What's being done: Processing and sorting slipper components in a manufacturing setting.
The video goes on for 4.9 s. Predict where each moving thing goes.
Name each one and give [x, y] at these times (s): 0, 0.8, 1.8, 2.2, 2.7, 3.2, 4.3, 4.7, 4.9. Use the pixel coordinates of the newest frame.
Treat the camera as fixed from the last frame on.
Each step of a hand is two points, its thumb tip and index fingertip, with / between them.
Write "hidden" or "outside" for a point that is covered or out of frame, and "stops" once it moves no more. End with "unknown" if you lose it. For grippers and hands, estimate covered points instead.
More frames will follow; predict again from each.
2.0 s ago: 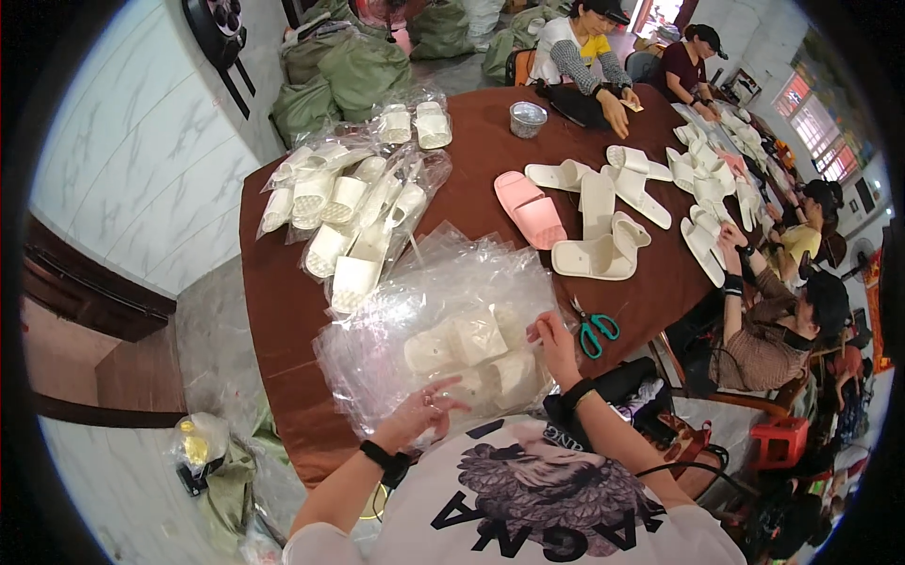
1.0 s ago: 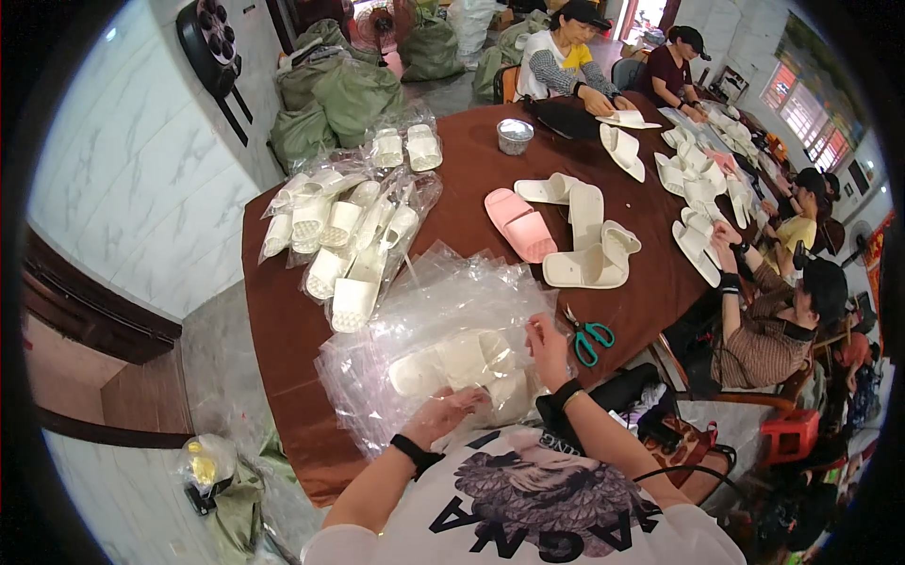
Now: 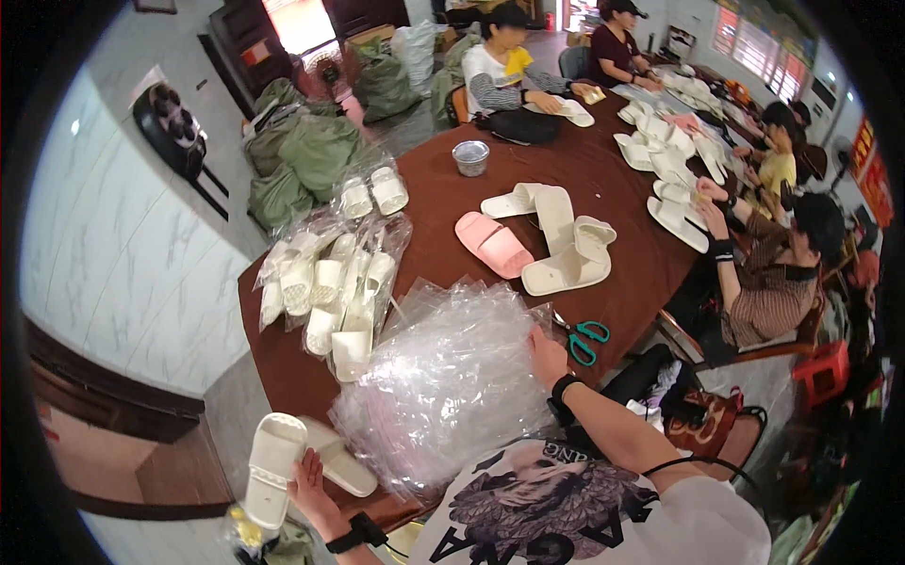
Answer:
pair of white slippers: [297, 463] [516, 127] [607, 187] stops
pair of white slippers: [368, 278] [368, 278] [363, 252] [468, 349] [497, 395] [499, 392] [348, 441] [504, 352] [544, 270]
clear plastic bag: [373, 268] [373, 268] [363, 242] [455, 341] [474, 400] [483, 395] [478, 380] hidden hidden
left hand: [297, 462]/[303, 452] [529, 160]/[501, 145] [347, 268]/[346, 272] [456, 423]/[447, 397] [402, 432]/[401, 426] [437, 407]/[434, 399] [311, 466]/[329, 470] [444, 347]/[457, 362] [483, 253]/[499, 259]
right hand: [530, 339]/[535, 337] [528, 353]/[532, 349] [531, 352]/[529, 340] [535, 346]/[526, 323] [552, 356]/[537, 343] [542, 350]/[533, 344] [551, 325]/[558, 315] [531, 362]/[533, 340] [526, 358]/[527, 341]

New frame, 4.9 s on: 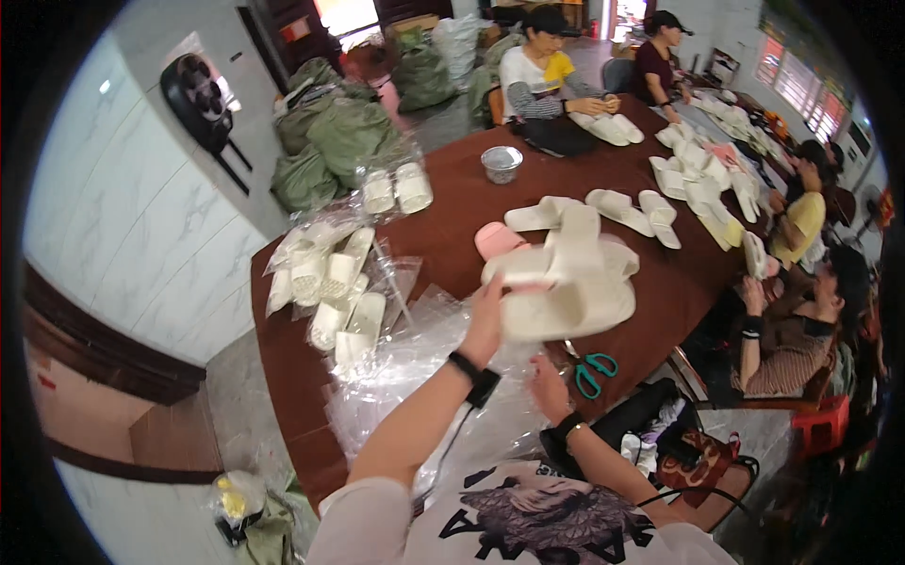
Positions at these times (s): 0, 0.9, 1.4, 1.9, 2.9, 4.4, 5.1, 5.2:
pair of white slippers: [563, 290] [602, 226] stops
pair of white slippers: [346, 329] [346, 329] [355, 323] [321, 320] [493, 362] [474, 398] stops
clear plastic bag: [361, 318] [361, 318] [367, 314] [326, 312] [481, 356] [458, 406] stops
left hand: [501, 271]/[517, 278] [443, 401]/[432, 373] [357, 339]/[351, 327] [283, 313]/[288, 322] [438, 404]/[425, 386] [397, 440]/[399, 434] [366, 425]/[374, 421] [361, 429]/[374, 424]
right hand: [530, 380]/[534, 363] [507, 396]/[499, 368] [513, 398]/[503, 370] [502, 397]/[490, 372] [515, 397]/[502, 366] [533, 394]/[528, 368] [544, 388]/[541, 364] [546, 389]/[542, 366]

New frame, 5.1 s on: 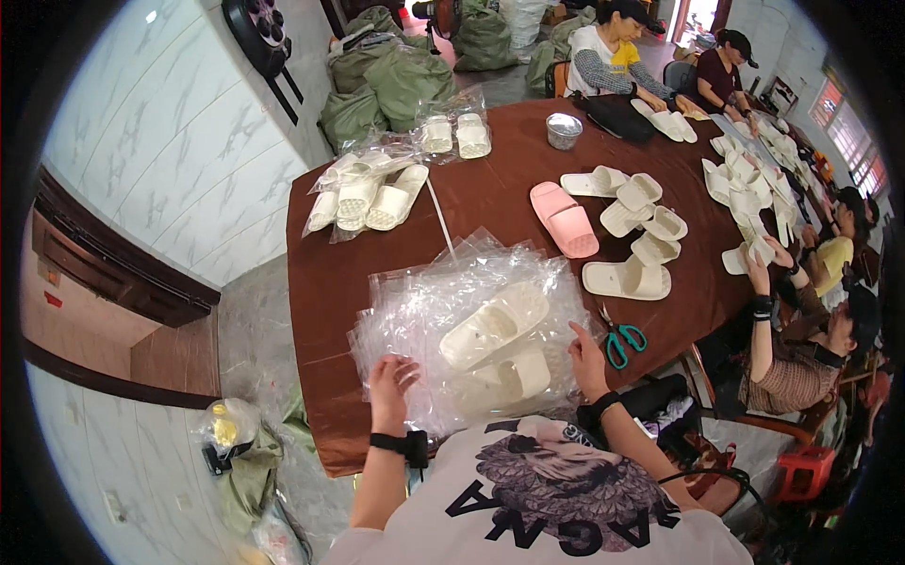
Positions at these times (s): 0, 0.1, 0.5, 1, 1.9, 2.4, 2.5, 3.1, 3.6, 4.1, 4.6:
pair of white slippers: [498, 350] [498, 350] [498, 350] [498, 350] [498, 350] [498, 350] [498, 350] [512, 349] [509, 347] [426, 369] [321, 341]
clear plastic bag: [484, 350] [481, 351] [499, 347] [498, 343] [491, 350] [506, 348] [505, 349] [511, 347] [512, 343] [486, 343] [481, 336]
left hand: [390, 358]/[399, 355] [386, 361]/[399, 358] [433, 361]/[429, 358] [444, 373]/[443, 366] [440, 362]/[440, 352] [460, 361]/[452, 351] [460, 373]/[457, 360] [478, 374]/[467, 360] [474, 363]/[459, 353] [378, 380]/[370, 380] [272, 365]/[269, 347]
right hand: [572, 349]/[573, 325] [572, 351]/[573, 327] [575, 347]/[576, 326] [566, 346]/[565, 327] [556, 325]/[566, 303] [555, 335]/[558, 321] [554, 335]/[557, 321] [553, 336]/[556, 321] [554, 338]/[556, 321] stops

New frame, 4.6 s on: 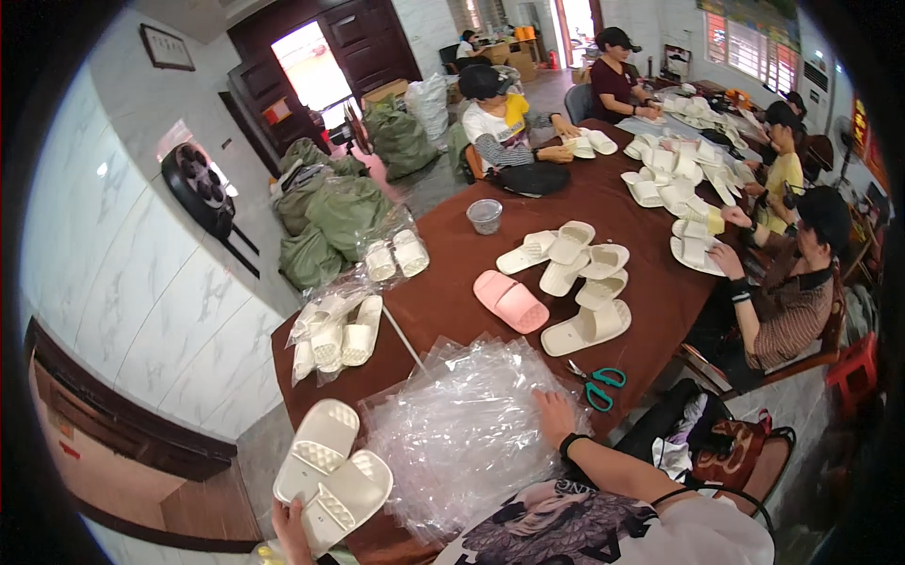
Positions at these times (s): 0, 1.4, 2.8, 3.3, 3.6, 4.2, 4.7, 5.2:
pair of white slippers: [331, 475] [449, 424] [558, 389] [511, 401] [460, 419] [480, 424] stops
green-handled scissors: [598, 384] [598, 384] [598, 384] [598, 384] [598, 384] [595, 382] [588, 390] [569, 411]
left hand: [296, 502]/[289, 488] [429, 459]/[426, 451] [483, 473]/[470, 456] [473, 480]/[456, 457] [460, 464]/[436, 439] [487, 458]/[483, 447] [526, 429]/[522, 423] [508, 432]/[509, 432]
right hand: [545, 409]/[537, 392] [531, 399]/[526, 382] [581, 362]/[575, 369] [519, 386]/[516, 382] [471, 391]/[467, 393] [611, 390]/[605, 371] [602, 404]/[595, 381] [573, 423]/[567, 404]

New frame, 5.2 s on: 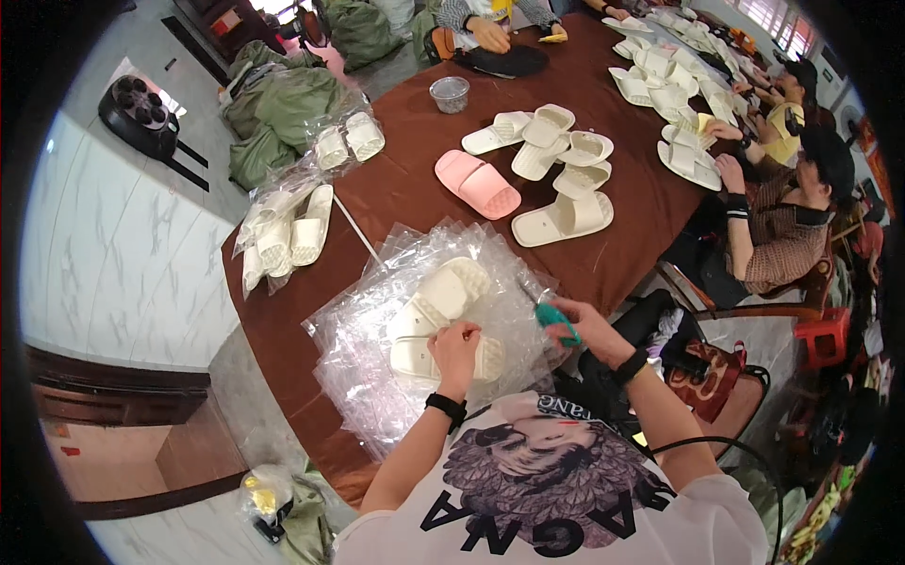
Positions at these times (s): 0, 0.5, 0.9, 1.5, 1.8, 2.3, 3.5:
pair of white slippers: [444, 325] [444, 325] [444, 325] [444, 325] [444, 325] [444, 325] [470, 280]
green-handled scissors: [549, 315] [513, 341] [523, 341] [528, 324] [574, 286] stops
left hand: [475, 333]/[477, 333] [479, 333]/[479, 332] [477, 331]/[478, 330] [467, 334]/[468, 332] [362, 359]/[365, 358] [331, 365]/[316, 352] [442, 318]/[434, 298]
right hand: [551, 327]/[543, 305] [505, 344]/[507, 341] [513, 342]/[516, 342] [523, 328]/[521, 319] [572, 295]/[576, 272] [497, 343]/[474, 332] [481, 343]/[482, 324]

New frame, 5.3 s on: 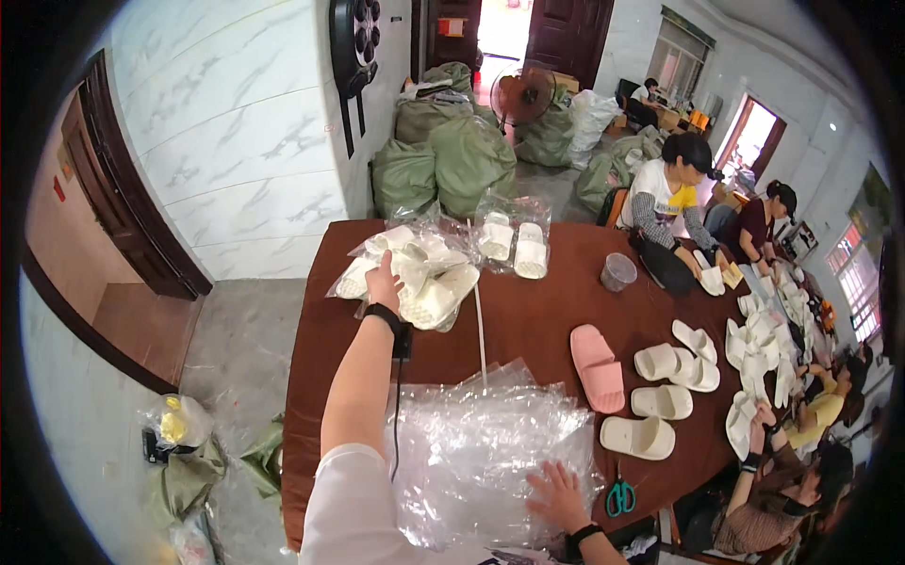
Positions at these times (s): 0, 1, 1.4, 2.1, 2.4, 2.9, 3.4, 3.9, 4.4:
pair of white slippers: [407, 254] [511, 368] [544, 361] [525, 495] [523, 485] [519, 495] [532, 509] [507, 504] [505, 494]
clear plastic bag: [413, 249] [520, 357] [550, 348] [513, 490] [510, 480] [507, 493] [520, 499] [502, 498] [511, 496]
left hand: [388, 251]/[387, 265] [511, 357]/[497, 344] [518, 339]/[514, 337] [479, 488]/[473, 471] [464, 490]/[460, 474] [463, 502]/[458, 500] [436, 515]/[446, 524] [433, 516]/[446, 503] [484, 501]/[489, 480]
right hand: [529, 505]/[531, 477] [538, 501]/[538, 477] [526, 499]/[528, 477] [535, 489]/[543, 461] [545, 485]/[555, 455] [546, 488]/[555, 459] [591, 481]/[595, 464] [558, 508]/[561, 483] [552, 502]/[557, 477]

